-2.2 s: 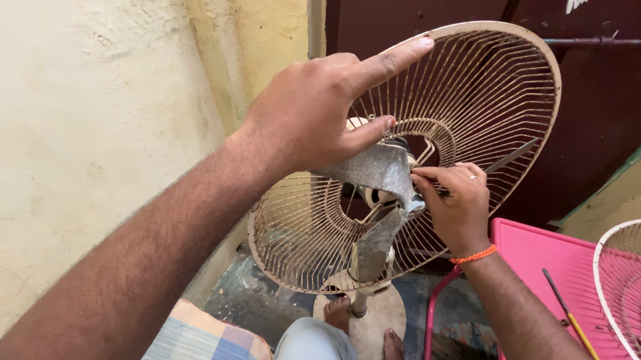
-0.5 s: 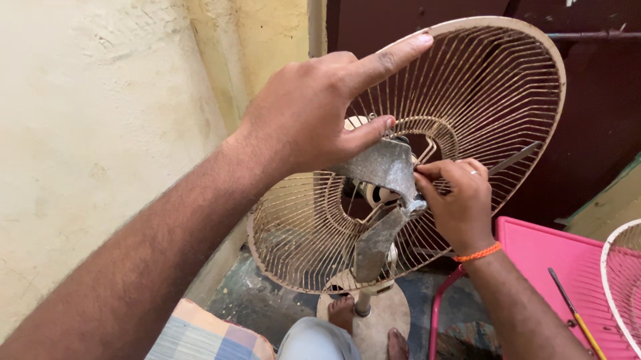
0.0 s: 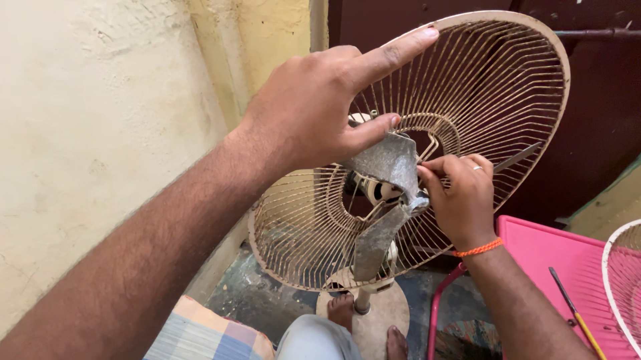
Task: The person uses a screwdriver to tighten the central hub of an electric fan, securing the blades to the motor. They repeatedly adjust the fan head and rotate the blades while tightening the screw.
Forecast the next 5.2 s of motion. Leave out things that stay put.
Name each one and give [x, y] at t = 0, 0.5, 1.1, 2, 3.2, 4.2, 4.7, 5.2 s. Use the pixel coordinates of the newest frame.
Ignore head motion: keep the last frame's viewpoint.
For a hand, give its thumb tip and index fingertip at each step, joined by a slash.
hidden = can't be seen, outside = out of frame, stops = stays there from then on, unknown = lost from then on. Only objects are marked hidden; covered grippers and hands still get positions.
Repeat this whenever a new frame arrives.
pedestal fan with beige wire guard: [405, 156] [405, 158] [408, 153] [409, 155] [414, 157] [422, 151] stops
grey metal fan blades: [408, 194] [409, 194] [412, 192] [413, 194] [419, 194] [426, 190] [430, 192] [431, 192]

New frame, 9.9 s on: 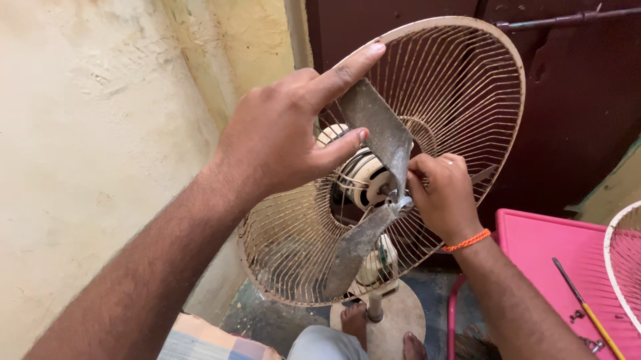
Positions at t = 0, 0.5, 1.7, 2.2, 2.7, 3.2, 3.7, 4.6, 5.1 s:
pedestal fan with beige wire guard: [383, 162] [372, 164] [390, 155] [391, 148] [403, 143] [383, 153] [387, 149] [374, 159] [366, 161]
grey metal fan blades: [397, 196] [400, 197] [385, 194] [380, 191] [381, 191] [393, 191] [397, 188] [386, 197] [376, 201]
small metal screw: hidden hidden [402, 162] [396, 171] [403, 146] [392, 158] [390, 175] [390, 177] [392, 183]
left hand: [361, 136]/[375, 42] [358, 134]/[371, 42] [332, 132]/[342, 56] [313, 124]/[320, 40] [330, 130]/[342, 34] [327, 151]/[348, 43] [332, 148]/[349, 50] [334, 148]/[351, 55] [339, 147]/[355, 54]
right hand: [406, 172]/[410, 171] [411, 164]/[405, 176] [406, 167]/[405, 164] [403, 177]/[399, 170] [412, 156]/[409, 148] [401, 166]/[398, 147] [400, 182]/[393, 167] [399, 185]/[392, 172] [400, 188]/[392, 179]

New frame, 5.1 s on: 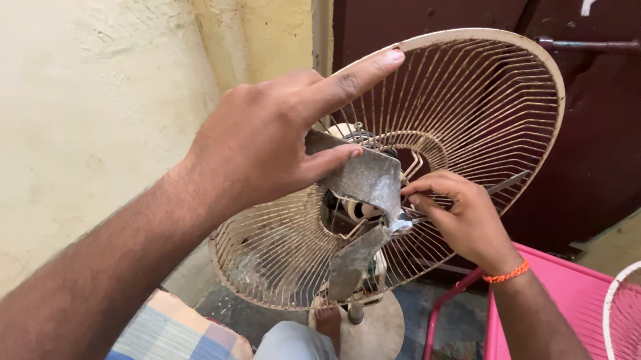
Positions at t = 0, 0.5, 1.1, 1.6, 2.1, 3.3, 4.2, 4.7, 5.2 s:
small metal screw: [404, 195] [405, 190] [408, 188] [406, 183] [406, 183] [404, 184] [404, 186] [408, 182] [407, 180]
right hand: [412, 201]/[405, 191] [416, 197]/[410, 187] [411, 195]/[409, 185] [410, 190]/[407, 179] [408, 189]/[410, 179] [404, 194]/[409, 183] [404, 193]/[409, 189] [402, 190]/[414, 185] [404, 188]/[419, 191]

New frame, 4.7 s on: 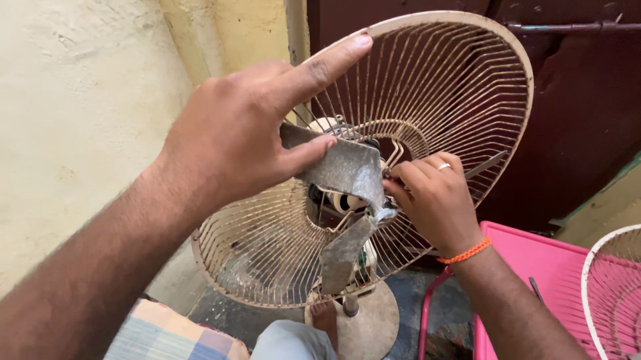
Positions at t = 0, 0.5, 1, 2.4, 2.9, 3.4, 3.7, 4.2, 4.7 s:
pedestal fan with beige wire guard: [364, 162] [365, 161] [363, 163] [381, 171] [377, 170] [372, 169] [380, 167] [385, 172] [377, 175]
grey metal fan blades: [375, 205] [375, 206] [374, 206] [399, 205] [398, 202] [397, 198] [399, 198] [408, 206] [397, 208]
long yellow screwdriver with green handle: [536, 290] [536, 290] [536, 290] [536, 290] [536, 290] [536, 290] [536, 290] [580, 343] [570, 357]
right hand: [384, 183]/[396, 177] [386, 181]/[401, 183] [386, 179]/[400, 182] [501, 359]/[482, 339] outside outside outside outside outside

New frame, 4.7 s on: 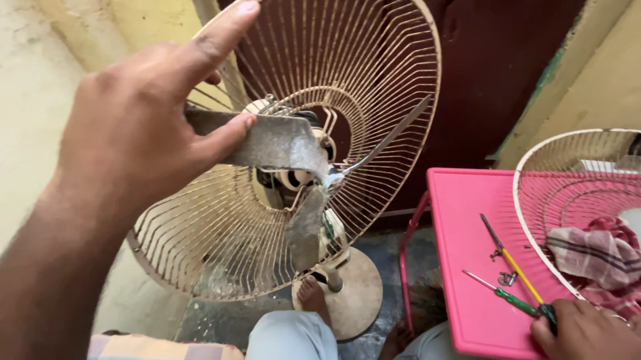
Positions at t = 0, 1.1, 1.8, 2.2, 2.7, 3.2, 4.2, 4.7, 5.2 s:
pedestal fan with beige wire guard: [295, 145] [282, 147] [269, 149] [263, 156] [274, 156] [271, 156] [269, 154] stops
grey metal fan blades: [322, 173] [308, 180] [295, 188] [287, 190] [297, 188] stops
small metal screw: [327, 142] [327, 142] [327, 142] [327, 142] [327, 142] [327, 142] [320, 151] [322, 149] [315, 149]
long yellow screwdriver with green handle: [517, 270] [603, 300] [433, 261] [425, 238] [420, 223] [401, 220] [398, 218] [401, 215] [400, 205]
left hand: [249, 117]/outside [240, 121]/[235, 4] [249, 130]/[231, 6] [261, 148]/[232, 6] [261, 144]/[229, 9] [263, 142]/[225, 8] [266, 143]/[227, 8] [264, 142]/[225, 10] [261, 145]/[220, 7]
right hand: [543, 312]/[561, 308] [562, 292]/[577, 293] [480, 297]/[487, 279] [482, 278]/[487, 253] [476, 268]/[481, 241] [448, 259]/[455, 237] [445, 254]/[453, 234] [452, 260]/[465, 234] [467, 245]/[481, 227]

